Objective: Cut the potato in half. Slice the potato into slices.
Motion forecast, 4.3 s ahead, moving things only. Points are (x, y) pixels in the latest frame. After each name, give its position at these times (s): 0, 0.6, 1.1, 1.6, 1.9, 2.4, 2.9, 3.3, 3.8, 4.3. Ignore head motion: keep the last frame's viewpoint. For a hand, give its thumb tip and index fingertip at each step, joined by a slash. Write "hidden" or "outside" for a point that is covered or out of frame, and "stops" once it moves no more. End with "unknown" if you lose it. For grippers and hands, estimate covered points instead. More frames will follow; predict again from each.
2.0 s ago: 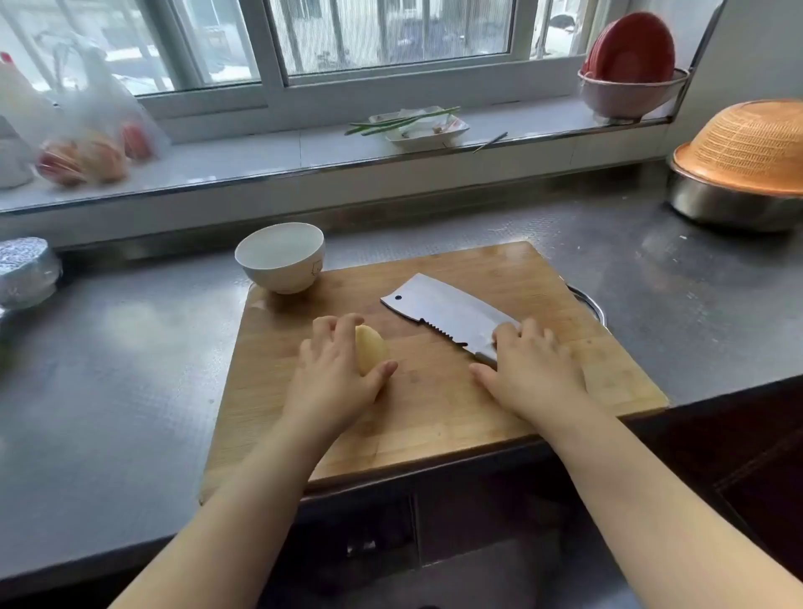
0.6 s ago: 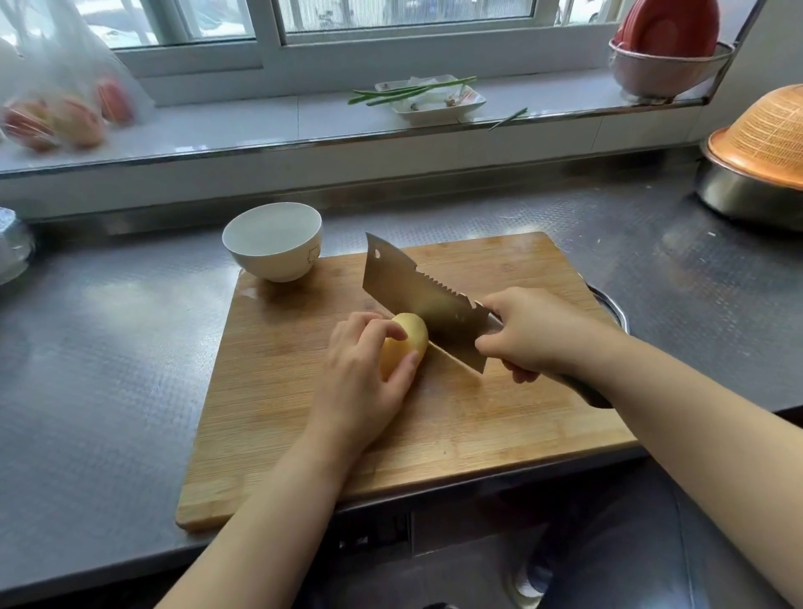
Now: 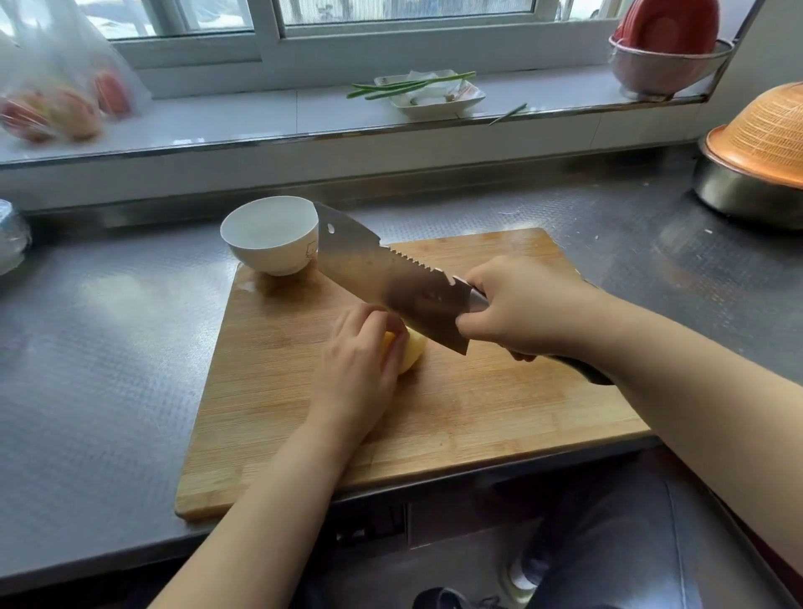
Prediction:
steel cleaver with dark handle: (427, 299) (427, 302) (412, 311) (414, 322) (416, 322) (424, 320) (435, 321) (439, 334) (459, 357) (462, 356)
peeled yellow potato: (405, 348) (404, 350) (401, 351) (404, 349) (399, 348) (402, 344) (356, 366) stops
peeled potato half: hidden hidden hidden hidden hidden hidden hidden (456, 303) (464, 307) (438, 307)
left hand: (401, 333)/(396, 332) (400, 333)/(398, 328) (398, 335)/(396, 331) (405, 336)/(398, 330) (417, 364)/(394, 326) (416, 356)/(403, 324) (370, 367)/(373, 325) (406, 235)/(397, 226) (465, 327)/(475, 281) (459, 295)/(430, 290)
right hand: (464, 318)/(470, 322) (457, 316)/(461, 318) (452, 330)/(450, 336) (447, 339)/(451, 343) (453, 345)/(457, 353) (458, 343)/(441, 330) (467, 337)/(449, 321) (477, 345)/(475, 318) (492, 367)/(491, 343) (498, 370)/(501, 348)

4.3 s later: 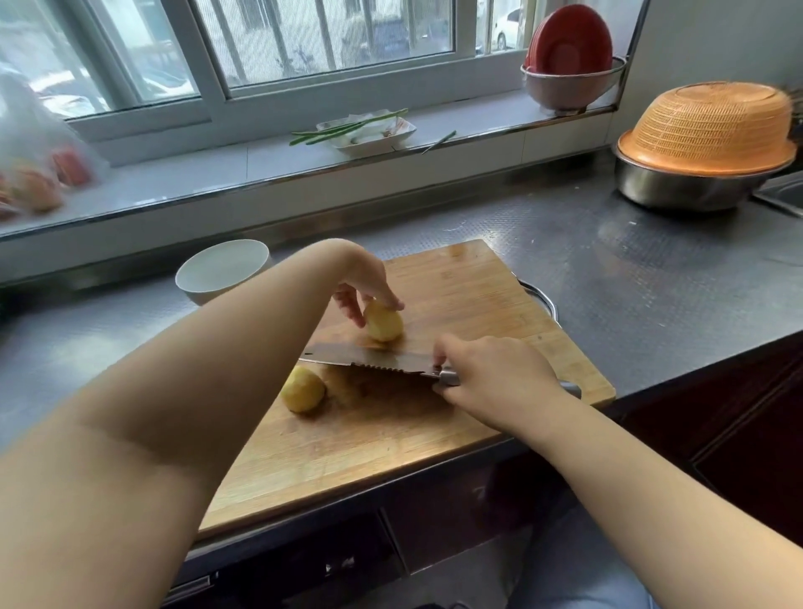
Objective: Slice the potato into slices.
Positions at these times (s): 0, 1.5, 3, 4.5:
steel cleaver with dark handle: (399, 363) (356, 349) (333, 350) (334, 350)
peeled yellow potato: (302, 389) (335, 385) stops
left hand: (402, 309)/(378, 308) (329, 363)/(323, 367) stops
right hand: (431, 371)/(434, 351) (384, 354)/(387, 353) (365, 374)/(331, 351) (365, 362)/(376, 372)

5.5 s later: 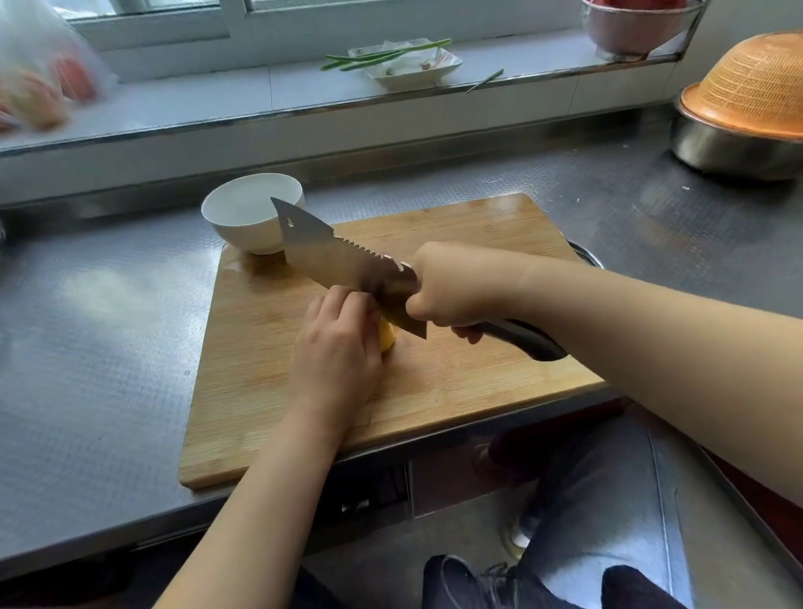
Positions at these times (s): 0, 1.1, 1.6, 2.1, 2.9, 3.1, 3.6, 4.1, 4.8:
right hand: (414, 299)/(421, 303) (419, 295)/(427, 300) (409, 312)/(416, 318) (424, 304)/(428, 309) (407, 297)/(416, 302) (407, 297)/(414, 304) (411, 317)/(418, 324) (410, 299)/(414, 302) (406, 300)/(411, 307)

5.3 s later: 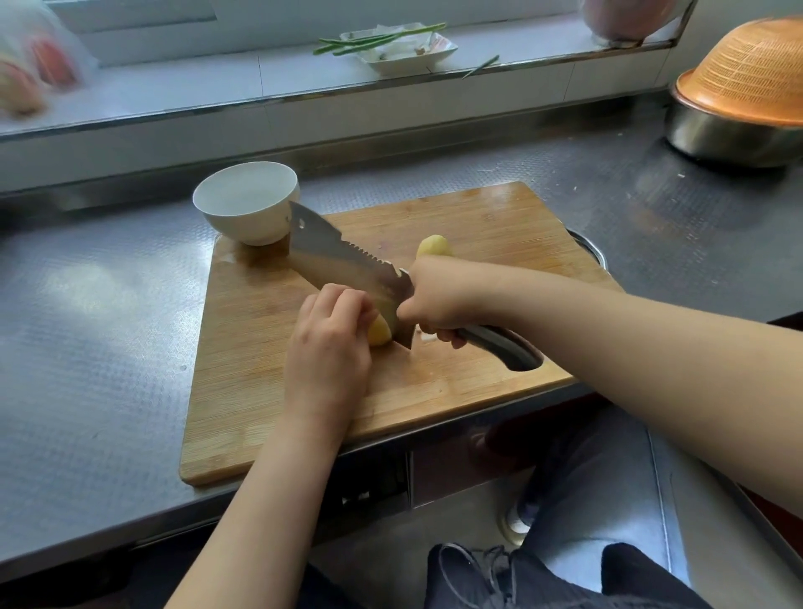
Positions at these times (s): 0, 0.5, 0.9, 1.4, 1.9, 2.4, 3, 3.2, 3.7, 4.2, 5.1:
steel cleaver with dark handle: (380, 286) (379, 269) (376, 269) (367, 272) (383, 287) (381, 270) (372, 274) (371, 275) (381, 286) (381, 276) (370, 288)
right hand: (412, 305)/(421, 317) (408, 290)/(414, 293) (406, 290)/(415, 296) (399, 294)/(404, 306) (416, 308)/(425, 320) (409, 293)/(417, 295) (409, 304)/(414, 313) (405, 304)/(408, 314) (412, 309)/(420, 320) (409, 296)/(417, 303) (403, 314)/(408, 334)

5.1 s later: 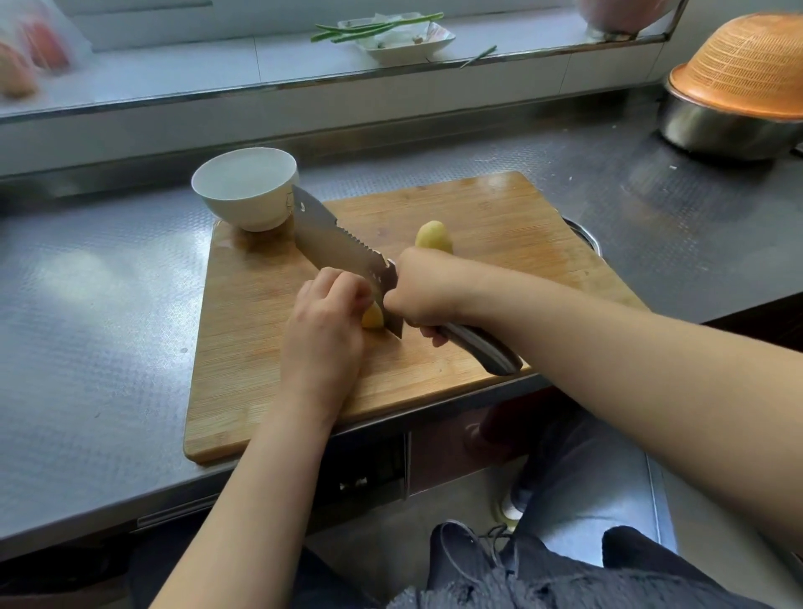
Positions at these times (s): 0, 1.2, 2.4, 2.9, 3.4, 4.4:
steel cleaver with dark handle: (371, 270) (368, 255) (352, 268) (371, 275) (376, 287) (391, 327)
left hand: (357, 299)/(364, 298) (355, 304)/(359, 298) (357, 302)/(361, 301) (369, 271)/(353, 256) (359, 235)/(348, 267) (411, 239)/(389, 279)
right hand: (404, 296)/(409, 315) (399, 272)/(404, 273) (384, 290)/(392, 299) (379, 300)/(388, 304) (379, 307)/(389, 299) (375, 336)/(390, 307)

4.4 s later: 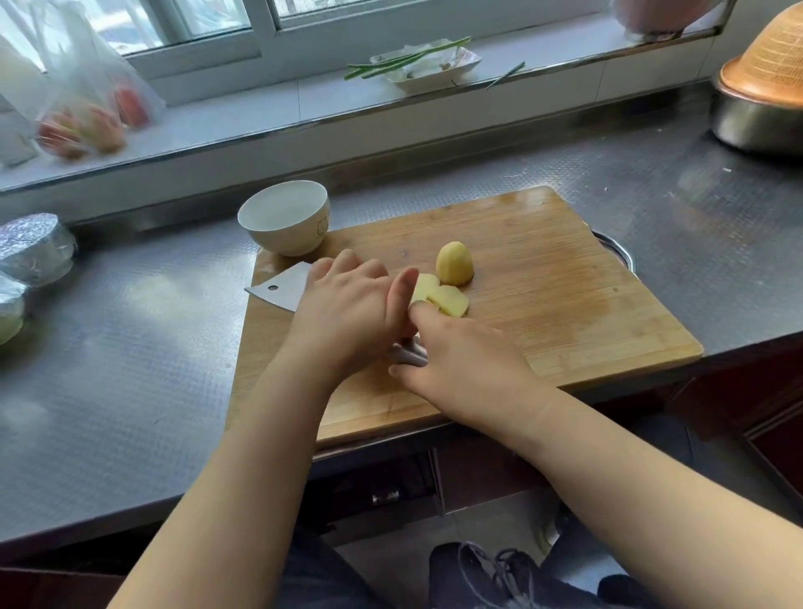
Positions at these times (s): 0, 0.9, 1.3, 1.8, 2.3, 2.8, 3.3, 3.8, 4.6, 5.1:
steel cleaver with dark handle: (399, 349) (395, 301) (387, 283) (381, 283) (376, 286) (371, 289) (367, 300) (364, 305) (368, 301) (440, 256)
left hand: (417, 266)/(404, 301) (376, 330)/(372, 326) (368, 328)/(367, 331) (370, 327)/(370, 324) (370, 329)/(371, 327) (368, 331)/(370, 326) (364, 335)/(369, 331) (364, 336)/(367, 330) (366, 333)/(370, 329) (393, 335)/(387, 297)
right hand: (383, 357)/(398, 330) (413, 316)/(418, 319) (412, 301)/(412, 300) (399, 299)/(401, 294) (401, 301)/(400, 296) (395, 304)/(400, 302) (396, 319)/(403, 330) (387, 331)/(387, 332) (398, 334)/(404, 346) (458, 294)/(457, 295)

